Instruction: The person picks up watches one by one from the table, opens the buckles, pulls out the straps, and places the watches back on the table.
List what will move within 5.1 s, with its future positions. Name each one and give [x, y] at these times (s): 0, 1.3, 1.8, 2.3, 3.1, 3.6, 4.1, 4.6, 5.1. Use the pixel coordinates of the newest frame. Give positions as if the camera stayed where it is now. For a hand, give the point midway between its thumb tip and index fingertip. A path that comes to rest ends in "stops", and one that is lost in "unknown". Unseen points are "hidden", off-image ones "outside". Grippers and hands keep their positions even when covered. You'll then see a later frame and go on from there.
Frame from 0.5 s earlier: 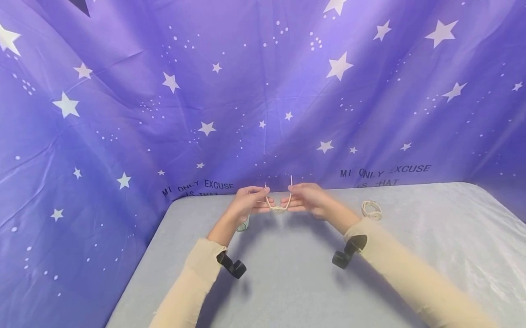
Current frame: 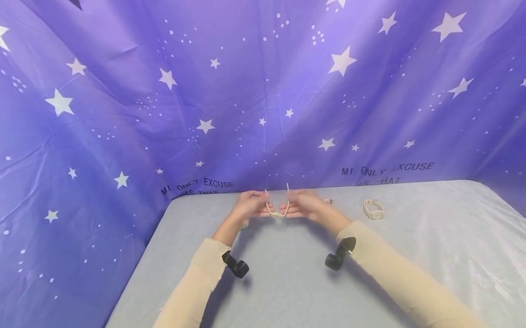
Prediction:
cream wristwatch: [278, 215] [275, 217] [274, 218] [272, 217] [273, 218] [273, 217] [273, 217] [274, 216] [275, 202]
left hand: [272, 197] [273, 209] [272, 208] [272, 209] [272, 208] [272, 208] [272, 208] [271, 209] [272, 192]
right hand: [290, 197] [286, 206] [286, 206] [285, 206] [286, 207] [286, 207] [286, 207] [286, 205] [295, 191]

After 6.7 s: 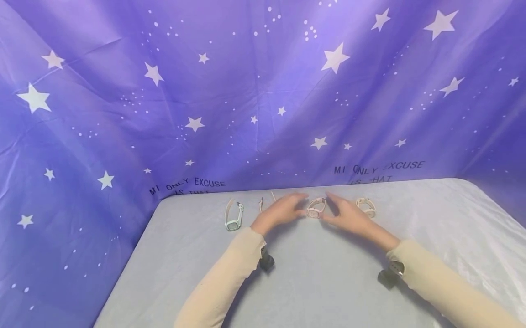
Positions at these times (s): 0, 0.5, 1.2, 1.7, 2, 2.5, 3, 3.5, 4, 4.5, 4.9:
pink wristwatch: [316, 209] [316, 208] [314, 208] [313, 208] [313, 208] [314, 208] [312, 208] [306, 201] [304, 186] stops
left hand: [312, 204] [316, 205] [315, 206] [315, 207] [315, 207] [315, 207] [313, 206] [309, 199] [304, 187] stops
right hand: [328, 203] [326, 206] [325, 206] [323, 207] [323, 207] [324, 208] [322, 209] [317, 201] [313, 185] stops

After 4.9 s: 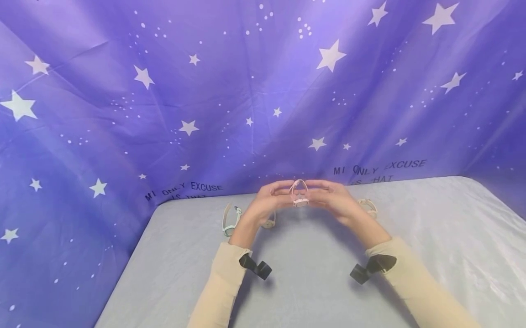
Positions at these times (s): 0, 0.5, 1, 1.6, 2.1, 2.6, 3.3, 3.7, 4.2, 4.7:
pink wristwatch: [300, 194] [298, 198] [299, 198] [299, 200] [298, 208] [296, 211] stops
left hand: [300, 192] [301, 198] [295, 198] [299, 199] [301, 205] stops
right hand: [310, 190] [309, 195] [310, 196] [307, 196] [305, 198] [303, 202] stops

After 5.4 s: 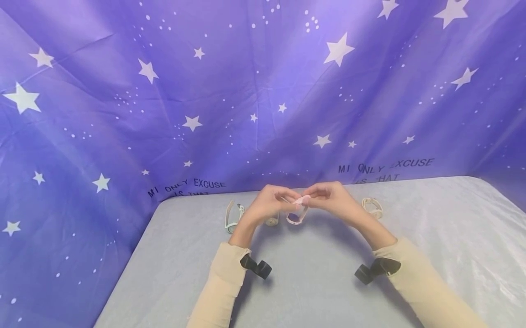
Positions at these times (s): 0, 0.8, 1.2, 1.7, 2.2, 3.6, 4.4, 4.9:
right hand: [306, 200] [308, 201] [307, 202] [307, 202] [310, 198] [312, 189] [310, 190] [308, 192]

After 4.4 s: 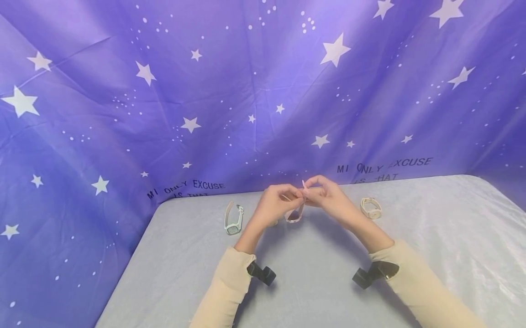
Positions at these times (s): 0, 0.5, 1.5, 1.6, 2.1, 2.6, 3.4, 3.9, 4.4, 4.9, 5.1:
left hand: [307, 200] [306, 203] [306, 201] [306, 201] [304, 198] [304, 196] [302, 194] [306, 193] [304, 199] [302, 196] [296, 192]

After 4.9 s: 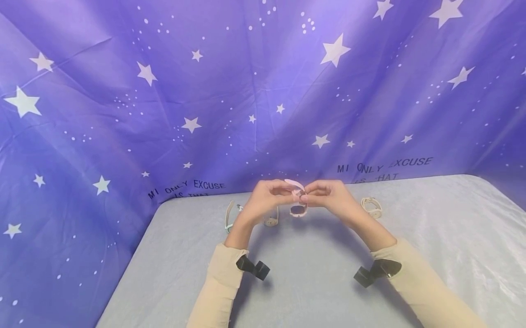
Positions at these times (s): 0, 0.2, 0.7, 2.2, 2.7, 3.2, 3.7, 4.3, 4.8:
left hand: [302, 196] [297, 192] [298, 192] [295, 189] [293, 187] [293, 186] [292, 186] [292, 181] [296, 181]
right hand: [306, 198] [307, 197] [306, 193] [307, 190] [310, 188] [312, 186] [314, 182] [319, 175] [320, 175]

